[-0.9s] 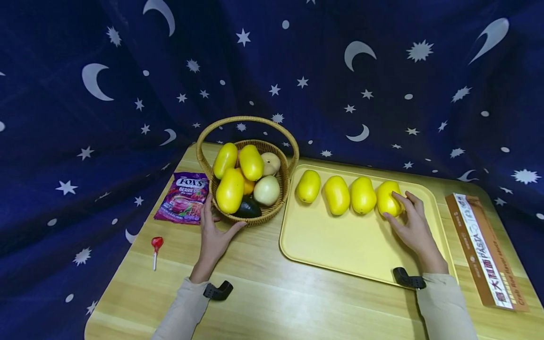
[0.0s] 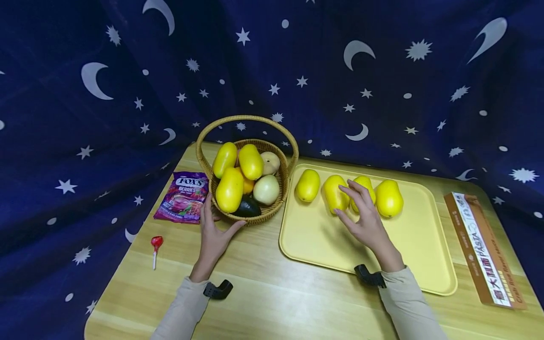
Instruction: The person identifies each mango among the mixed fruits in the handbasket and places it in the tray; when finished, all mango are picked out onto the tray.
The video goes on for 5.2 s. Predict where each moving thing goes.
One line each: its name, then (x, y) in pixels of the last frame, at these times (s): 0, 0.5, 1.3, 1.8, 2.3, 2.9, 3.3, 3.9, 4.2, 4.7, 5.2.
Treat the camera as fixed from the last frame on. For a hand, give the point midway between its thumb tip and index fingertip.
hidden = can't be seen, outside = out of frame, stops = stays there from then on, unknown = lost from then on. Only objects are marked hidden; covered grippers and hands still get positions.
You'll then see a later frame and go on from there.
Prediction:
yellow mango: (230, 190) (230, 190) (230, 190) (229, 190) (230, 190) (237, 192) (259, 200) (291, 210) (301, 217) (306, 225) (306, 224)
right hand: (346, 201) (293, 207) (251, 208) (226, 203) (226, 204) (235, 209) (257, 217) (291, 227) (302, 232) (308, 238) (307, 234)

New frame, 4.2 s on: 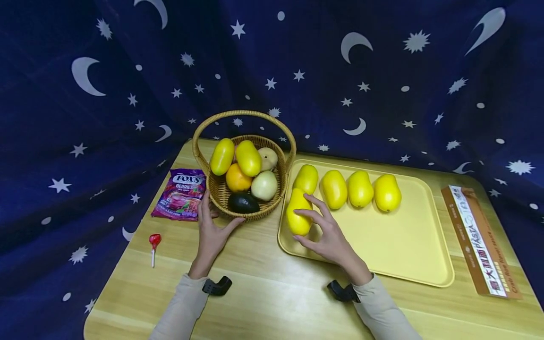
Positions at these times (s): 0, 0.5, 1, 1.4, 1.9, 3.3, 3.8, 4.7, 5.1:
right hand: (301, 228) (306, 234) (306, 230) (306, 230) (305, 230) (304, 219) (278, 191) (252, 163) (249, 161)

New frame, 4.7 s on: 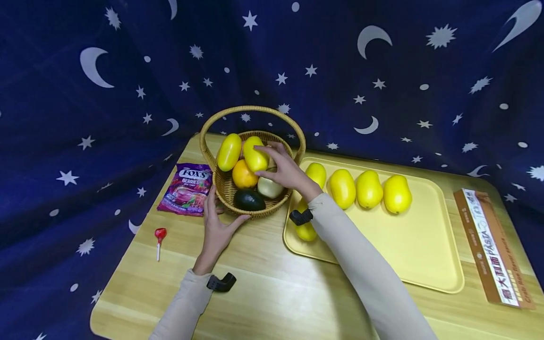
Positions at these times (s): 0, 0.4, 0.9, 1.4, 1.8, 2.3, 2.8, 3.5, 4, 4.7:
yellow mango: (255, 155) (256, 154) (256, 154) (260, 156) (264, 160) (271, 168) (284, 184) (328, 211) (339, 225) (338, 229)
right hand: (260, 160) (257, 158) (256, 160) (260, 162) (265, 168) (273, 177) (287, 196) (332, 224) (343, 236) (341, 241)

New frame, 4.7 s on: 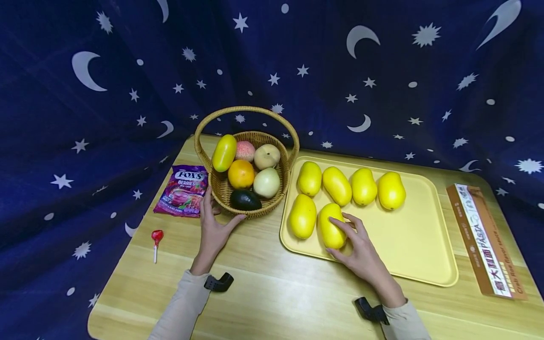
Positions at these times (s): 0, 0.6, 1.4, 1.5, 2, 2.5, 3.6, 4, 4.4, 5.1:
yellow mango: (332, 227) (331, 226) (328, 227) (327, 227) (321, 218) stops
right hand: (336, 238) (335, 236) (335, 236) (333, 236) (311, 218) (282, 202) (248, 171) (240, 162) (232, 156) (221, 155)

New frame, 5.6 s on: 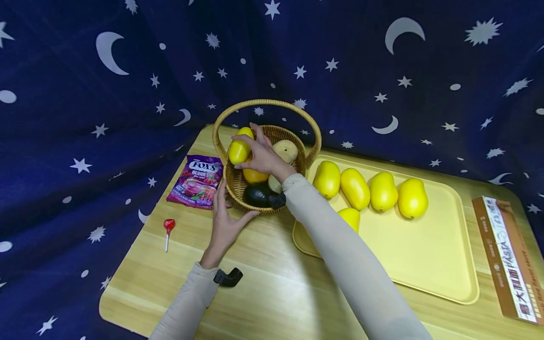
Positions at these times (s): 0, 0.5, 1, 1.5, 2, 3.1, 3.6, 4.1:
yellow mango: (241, 145) (243, 146) (251, 148) (259, 158) (276, 172) (368, 218) (379, 232) (376, 234)
right hand: (237, 152) (241, 152) (250, 156) (261, 169) (280, 186) (376, 235) (389, 247) (386, 249)

